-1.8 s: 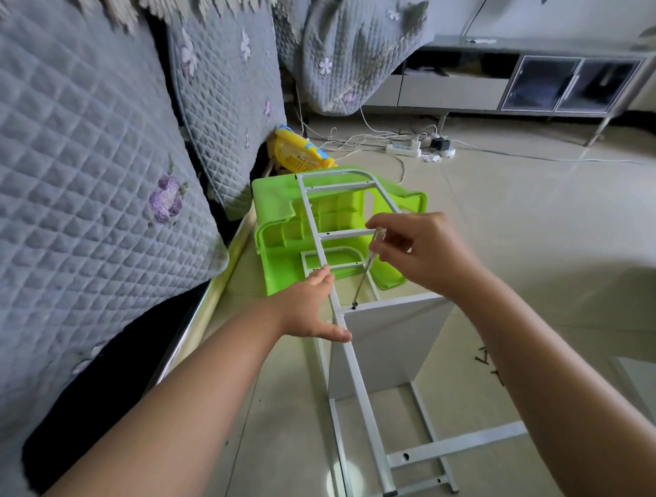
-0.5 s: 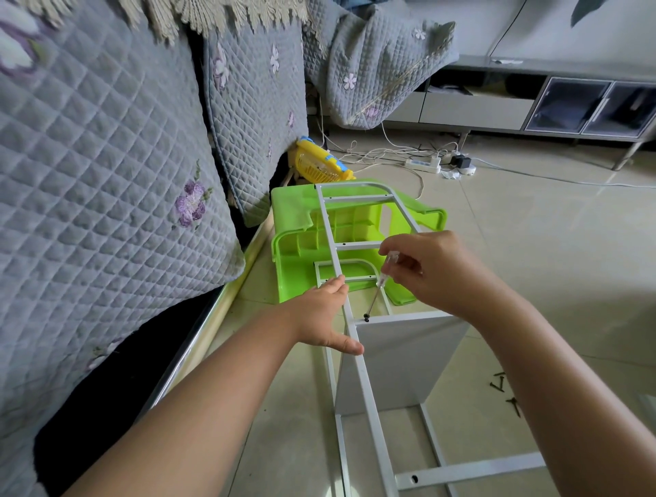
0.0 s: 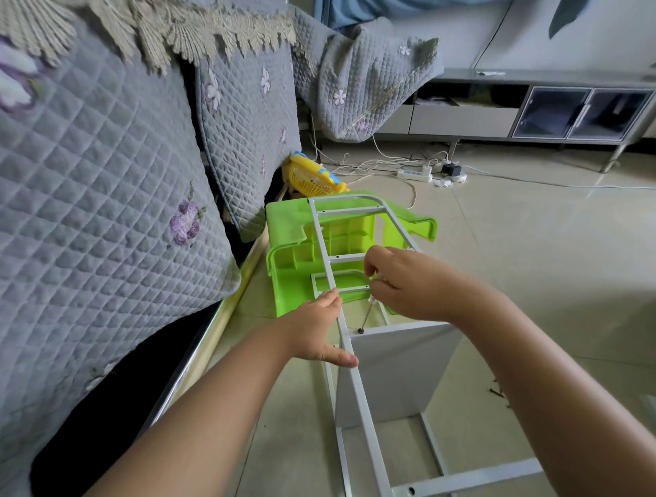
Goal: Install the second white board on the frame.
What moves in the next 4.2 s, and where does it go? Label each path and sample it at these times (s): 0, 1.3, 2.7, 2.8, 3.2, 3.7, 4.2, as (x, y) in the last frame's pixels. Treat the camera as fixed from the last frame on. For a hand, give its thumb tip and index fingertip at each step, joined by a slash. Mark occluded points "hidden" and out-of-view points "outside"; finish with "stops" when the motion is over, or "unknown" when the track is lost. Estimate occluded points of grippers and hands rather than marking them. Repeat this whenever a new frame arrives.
white metal rack frame with one board attached: (395, 359) (399, 365) (400, 366) (399, 366) (399, 363) (401, 363) (412, 364)
clear-handled screwdriver: (371, 302) (377, 313) (381, 318) (382, 314) (380, 314) (434, 269) (531, 404)
left hand: (358, 360)/(342, 289) (360, 372)/(348, 294) (359, 370)/(346, 294) (360, 369)/(346, 293) (359, 370)/(346, 293) (382, 344)/(353, 290) (501, 304)/(488, 277)
right hand: (363, 271)/(365, 273) (359, 280)/(378, 283) (354, 278)/(408, 295) (364, 267)/(406, 290) (381, 283)/(379, 287) (449, 219)/(463, 248) (547, 397)/(552, 399)

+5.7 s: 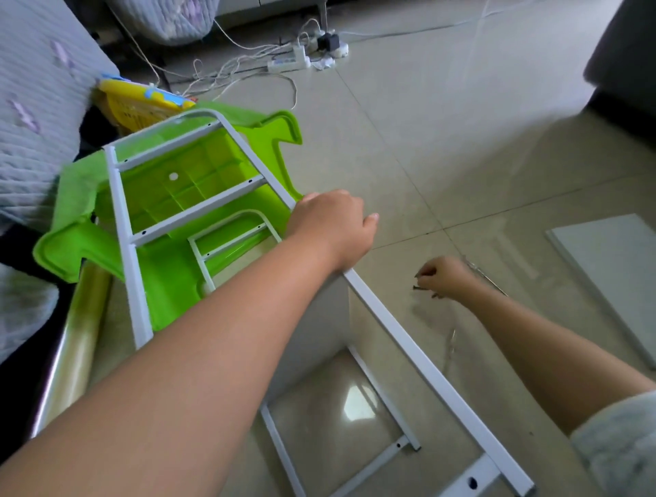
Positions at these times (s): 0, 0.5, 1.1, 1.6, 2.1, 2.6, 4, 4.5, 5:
white metal rack frame with one board attached: (297, 323) (273, 343) (270, 338) (278, 350) (290, 354) (272, 357) (181, 455) (180, 470) (190, 457)
black screw: (420, 288) (271, 194) (249, 206) (377, 278) (464, 354) (454, 390) stops
black screw: hidden (179, 363) (179, 363) (179, 363) (179, 363) (131, 386) outside outside outside
left hand: (373, 205)/(355, 202) (203, 220)/(185, 201) (174, 264)/(90, 225) (260, 302)/(248, 291) (338, 272)/(321, 259) (287, 334)/(275, 327) outside outside (36, 476)/(52, 448)
right hand: (421, 281)/(417, 279) (321, 190)/(314, 191) (318, 190)/(291, 194) (402, 267)/(377, 262) (469, 346)/(467, 357) (429, 322)/(425, 311) (285, 371)/(295, 363) (264, 402)/(283, 363) (326, 472)/(334, 416)

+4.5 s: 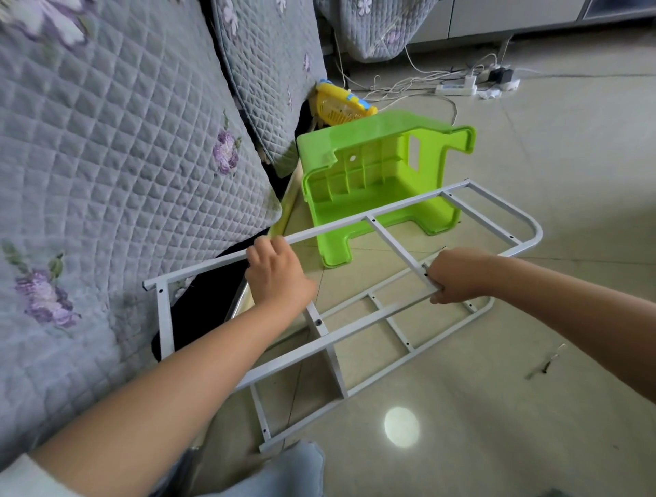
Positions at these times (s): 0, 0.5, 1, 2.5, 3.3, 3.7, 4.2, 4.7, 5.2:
white metal rack frame with one board attached: (348, 323) (354, 320) (362, 310) (435, 320) (440, 299) (454, 307) (447, 307) (447, 298) (395, 292)
green plastic stool: (377, 181) (377, 181) (377, 181) (377, 181) (377, 181) (377, 181) (377, 181) (377, 181) (382, 154)
black screw: (301, 240) (309, 241) (324, 227) (447, 228) (451, 210) (471, 220) (467, 219) (458, 216) (404, 207)
left hand: (301, 276)/(279, 244) (312, 276)/(311, 271) (321, 258)/(315, 249) (425, 256)/(422, 250) (435, 234)/(425, 229) (430, 259)/(413, 248) (373, 242)/(329, 196) (374, 249)/(332, 206) (338, 222)/(291, 199)
right hand: (426, 293)/(438, 281) (459, 340)/(466, 322) (504, 339)/(483, 333) (529, 272)/(564, 305) (568, 260)/(564, 274) (502, 239)/(499, 254) (499, 235)/(499, 253) (492, 231)/(493, 252) (436, 219)/(439, 240)

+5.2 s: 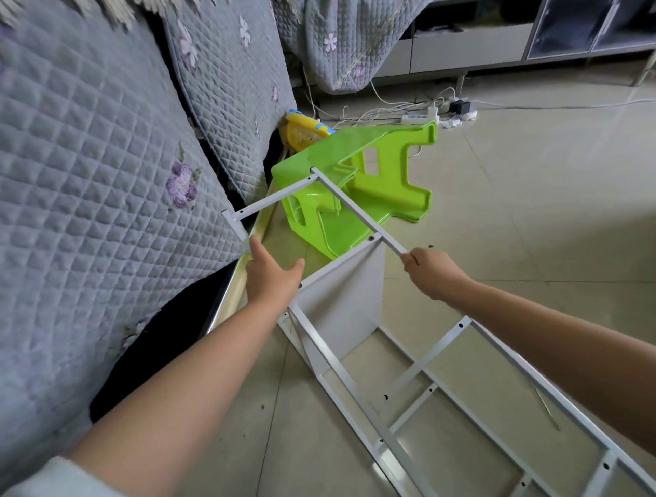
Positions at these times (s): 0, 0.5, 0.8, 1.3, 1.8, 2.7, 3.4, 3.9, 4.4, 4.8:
white metal rack frame with one board attached: (369, 328) (374, 332) (375, 335) (440, 321) (443, 317) (355, 314) (367, 284) (366, 277) (322, 278) (322, 278)
green plastic stool: (348, 184) (346, 192) (347, 191) (345, 189) (345, 189) (356, 183) (355, 164) stops
black screw: (372, 239) (389, 256) (400, 266) (472, 245) (481, 243) (395, 250) (398, 205) (403, 198) stops
left hand: (303, 257)/(253, 234) (313, 301)/(307, 288) (312, 302)/(311, 292) (372, 275)/(388, 252) (392, 261)/(399, 251) (297, 259)/(303, 254) (314, 220)/(316, 212) (319, 219)/(320, 206) (505, 265)/(501, 264) (580, 359)/(576, 357)
right hand: (405, 250)/(410, 272) (391, 264)/(377, 233) (395, 270)/(400, 263) (478, 253)/(465, 253) (483, 250)/(469, 251) (387, 254)/(398, 248) (391, 210)/(401, 203) (403, 207)/(402, 192) (596, 288)/(589, 294) outside

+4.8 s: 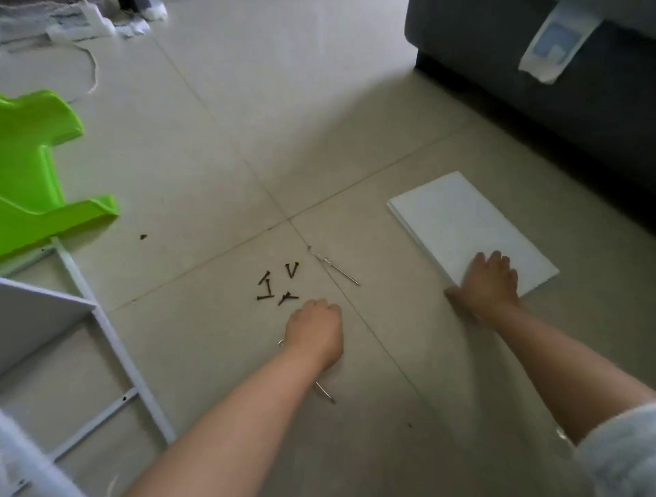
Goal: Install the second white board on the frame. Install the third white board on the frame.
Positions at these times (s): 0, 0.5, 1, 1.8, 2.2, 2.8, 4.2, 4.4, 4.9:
white metal rack frame with one board attached: (46, 359) (46, 359) (46, 359) (46, 359) (46, 359) (46, 328) (66, 319) (63, 316) (46, 321)
white rectangular board: (469, 236) (475, 239) (362, 233) hidden hidden hidden hidden hidden hidden
left hand: (326, 316)/(327, 309) (330, 321)/(330, 315) (231, 273)/(217, 255) (180, 305)/(175, 336) (144, 412)/(162, 381) (36, 429)/outside outside outside outside
right hand: (446, 288)/(483, 256) (478, 300)/(480, 302) (410, 198)/(410, 199) (314, 325)/(304, 311) (378, 394)/(354, 382) outside/(360, 445) (73, 326)/(58, 316) outside outside

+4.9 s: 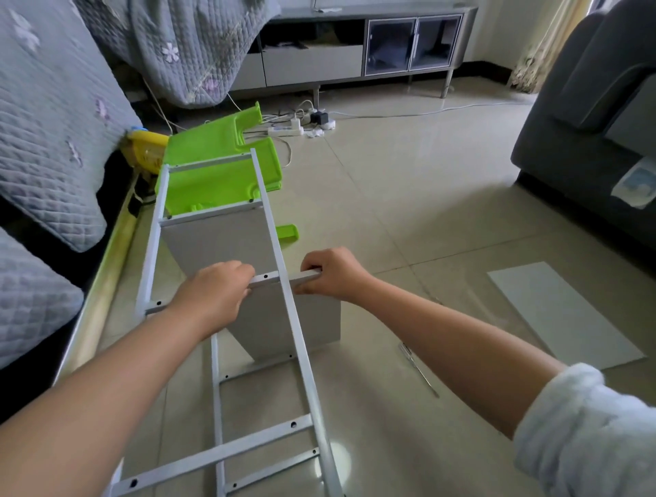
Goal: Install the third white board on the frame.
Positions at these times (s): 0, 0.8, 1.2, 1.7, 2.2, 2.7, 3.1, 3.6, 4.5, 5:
white metal rack frame with one board attached: (226, 297) (231, 302) (231, 301) (228, 302) (228, 299) (228, 298) (233, 300) (229, 305) (197, 304) (199, 303)
clear-handled screwdriver: (420, 371) (420, 371) (420, 371) (420, 371) (420, 371) (420, 371) (420, 371) (420, 371) (421, 372) (430, 384)
white rectangular board: (282, 316) (253, 325) (243, 323) (240, 329) (240, 327) (239, 330) (239, 330) (247, 328) (213, 307) (209, 308)
left hand: (249, 279)/(247, 275) (259, 277)/(256, 271) (256, 276)/(251, 272) (252, 275)/(246, 274) (249, 278)/(243, 279) (238, 282)/(233, 283) (239, 286)/(238, 281) (286, 256)/(271, 230) (302, 251)/(295, 245) (300, 253)/(298, 250)
right hand: (294, 287)/(301, 273) (299, 292)/(307, 289) (284, 292)/(296, 288) (278, 293)/(287, 293) (291, 281)/(283, 275) (274, 272)/(271, 265) (273, 269)/(269, 266) (327, 261)/(314, 267) (407, 352)/(409, 351) (414, 363)/(418, 354)

